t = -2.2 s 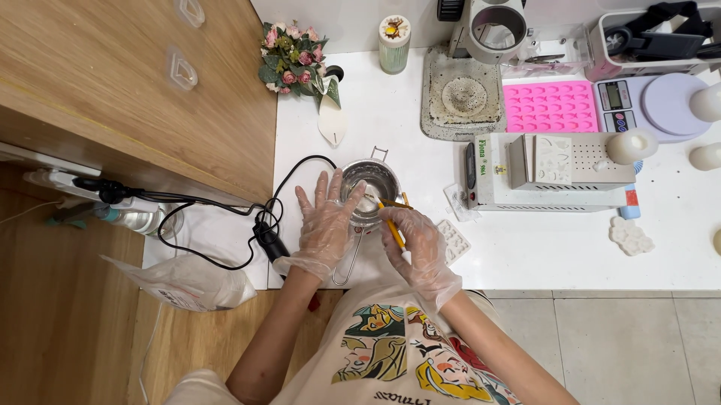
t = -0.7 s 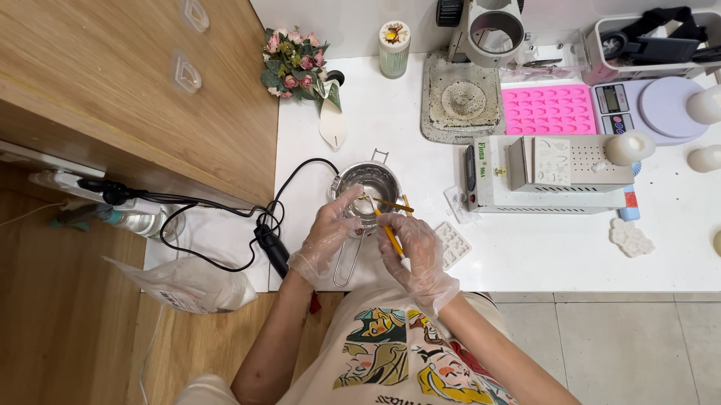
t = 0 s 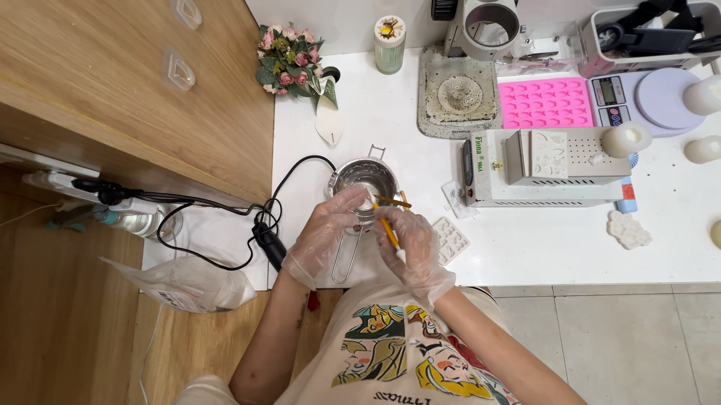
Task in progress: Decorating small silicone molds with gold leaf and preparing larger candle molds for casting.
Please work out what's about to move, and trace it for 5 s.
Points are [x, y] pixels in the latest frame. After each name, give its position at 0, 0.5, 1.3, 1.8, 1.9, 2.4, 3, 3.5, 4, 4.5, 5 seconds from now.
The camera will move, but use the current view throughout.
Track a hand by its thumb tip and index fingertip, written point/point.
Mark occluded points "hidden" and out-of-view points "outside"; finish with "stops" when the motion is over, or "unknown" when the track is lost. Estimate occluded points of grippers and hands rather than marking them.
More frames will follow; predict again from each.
yellow sculpting tool with white tips: [386, 226] [382, 229] [499, 223] [563, 249] [566, 250] [579, 230] [596, 240] [632, 248] [694, 262] [680, 311] [663, 333]
white square silicone mold with deep cavities: [447, 241] [447, 241] [447, 241] [447, 241] [447, 241] [451, 236] [478, 237] [652, 247] outside [668, 403] outside
left hand: [355, 220]/[361, 189] [342, 227]/[363, 189] [315, 214]/[313, 192] [423, 275]/[415, 249] [432, 266]/[419, 237] [450, 268]/[431, 217] [465, 263]/[422, 222] [571, 286]/[557, 203] [679, 329]/[621, 247] [597, 386]/[583, 319] [584, 386]/[591, 354]
right hand: [377, 228]/[377, 213] [378, 233]/[376, 220] [491, 209]/[476, 215] [564, 238]/[551, 236] [565, 238]/[553, 236] [572, 221]/[563, 221] [591, 232]/[576, 237] [632, 222]/[573, 223] [669, 257]/[642, 235] [651, 303]/[620, 285] [618, 356]/[604, 335]

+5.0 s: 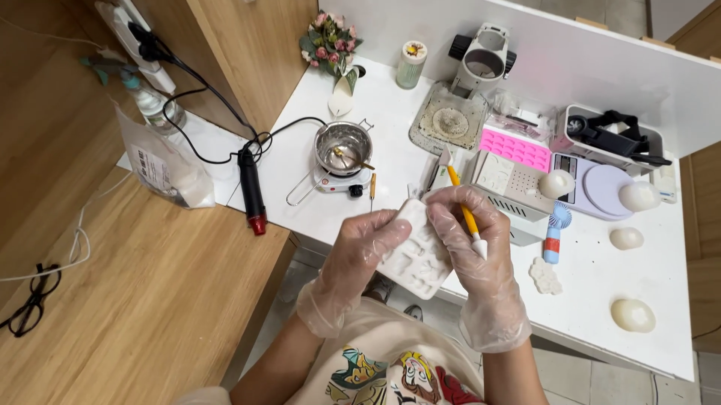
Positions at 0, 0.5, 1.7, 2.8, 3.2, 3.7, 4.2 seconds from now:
yellow sculpting tool with white tips: [463, 204] [488, 205] [583, 275] [538, 198] [515, 198] [504, 191] [502, 186]
white square silicone mold with deep cavities: [417, 250] [424, 235] [557, 261] [558, 254] stops
left hand: [406, 227]/[424, 226] [411, 211]/[426, 211] [457, 173]/[429, 165] [445, 174]/[438, 155] [434, 174]/[474, 146] [453, 188]/[467, 143] [460, 190]/[466, 142]
right hand: [433, 213]/[432, 206] [461, 207]/[458, 198] [567, 270]/[572, 268] [553, 194]/[533, 189] [507, 187]/[503, 180] [491, 183]/[494, 182] [488, 178]/[490, 177]

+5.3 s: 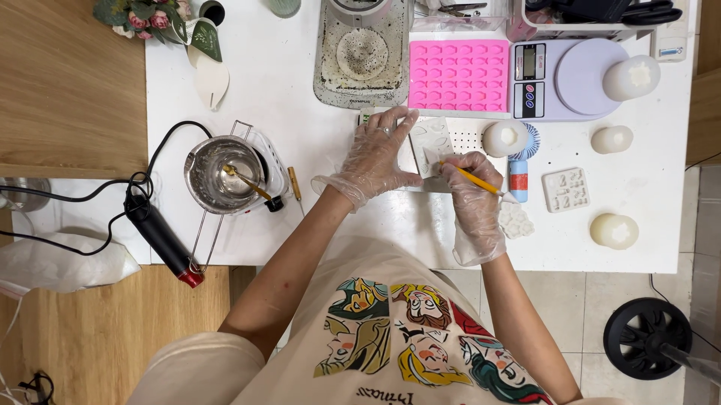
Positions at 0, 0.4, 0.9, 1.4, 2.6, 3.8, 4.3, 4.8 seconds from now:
yellow sculpting tool with white tips: [471, 178] [475, 174] [468, 175] [474, 172] [455, 81] [447, 71] [449, 75] [458, 75]
right hand: [447, 168]/[450, 168] [452, 163]/[454, 164] [444, 166]/[448, 168] [453, 161]/[457, 162] [437, 107]/[430, 102] [429, 104]/[425, 105] [432, 105]/[431, 108] [440, 108]/[439, 109]

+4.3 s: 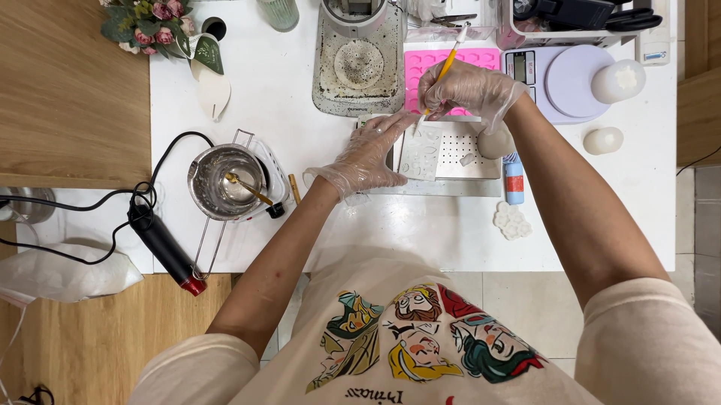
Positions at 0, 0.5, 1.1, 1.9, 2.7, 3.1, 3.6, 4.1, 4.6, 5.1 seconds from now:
yellow sculpting tool with white tips: [440, 77] [449, 76] [460, 86] [466, 89] [536, 141] [582, 180] [601, 200] [580, 202] [503, 181] [481, 182]
left hand: [405, 191]/[416, 115] [405, 187]/[413, 113] [405, 186]/[412, 112] [405, 185]/[414, 112] [420, 131]/[418, 119] [422, 135]/[419, 125] [423, 135]/[416, 123] [410, 125]/[403, 123] [359, 190]/[354, 180] [355, 202]/[355, 192]
right hand: [425, 106]/[425, 109] [433, 109]/[432, 110] [443, 113]/[443, 111] [445, 111]/[446, 110] [500, 149]/[501, 139] [555, 178]/[552, 170] [575, 194]/[575, 186] [557, 197]/[556, 190] [478, 177]/[480, 163] [455, 162]/[462, 165]

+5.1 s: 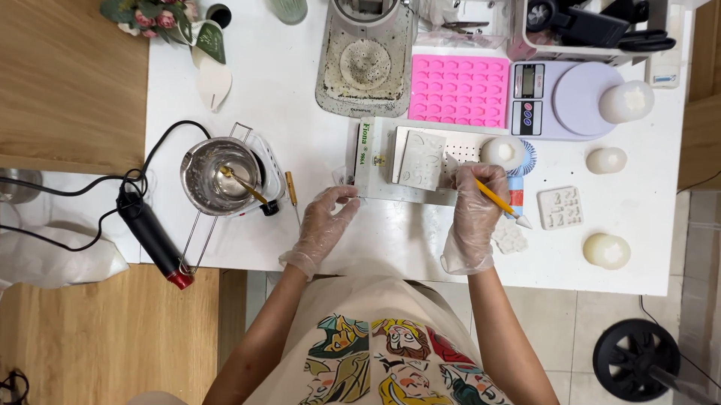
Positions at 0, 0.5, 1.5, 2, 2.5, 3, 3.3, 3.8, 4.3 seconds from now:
yellow sculpting tool with white tips: [487, 192] [482, 188] [476, 191] [480, 197] [374, 185] [278, 207] [301, 203] [413, 214] [542, 246]
long gold spoon: [244, 186] [244, 186] [244, 186] [244, 186] [244, 186] [243, 195] [259, 194] [329, 174] [477, 178]
left hand: [357, 204]/[356, 194] [363, 204]/[363, 193] [371, 189]/[373, 176] [367, 195]/[369, 184] [308, 226]/[307, 214] [250, 275]/[249, 264] [264, 265]/[262, 257] [307, 242]/[305, 233] [403, 192]/[390, 146]
right hand: [462, 171]/[468, 174] [457, 162]/[462, 168] [453, 166]/[459, 173] [452, 174]/[460, 179] [341, 160]/[332, 154] [255, 210]/[267, 216] [278, 201]/[281, 210] [374, 201]/[371, 215] [507, 216]/[500, 226]

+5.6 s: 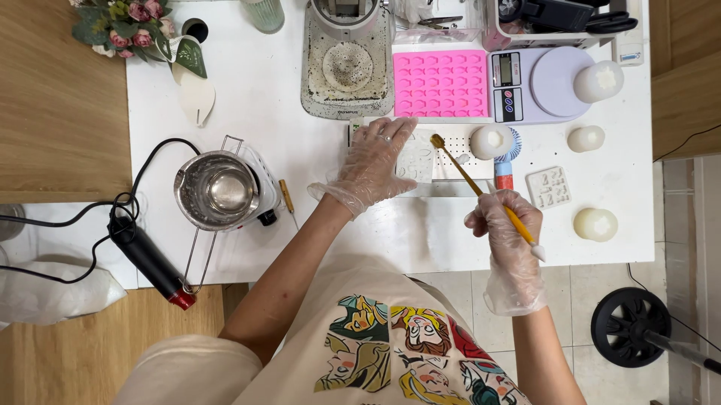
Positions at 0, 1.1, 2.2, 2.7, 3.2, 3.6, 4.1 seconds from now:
yellow sculpting tool with white tips: [515, 220] [264, 215] [468, 185] [461, 189] [468, 188] [461, 187] [462, 185]
long gold spoon: [458, 166] [224, 213] [237, 177] stops
left hand: [412, 192]/[412, 119] [325, 271]/[319, 265] [431, 129]/[426, 127] [425, 135]/[421, 131] [430, 134]/[422, 129] stops
right hand: [484, 196]/[483, 210] [237, 220]/[248, 227] [447, 168]/[452, 169] [448, 171]/[450, 175] stops

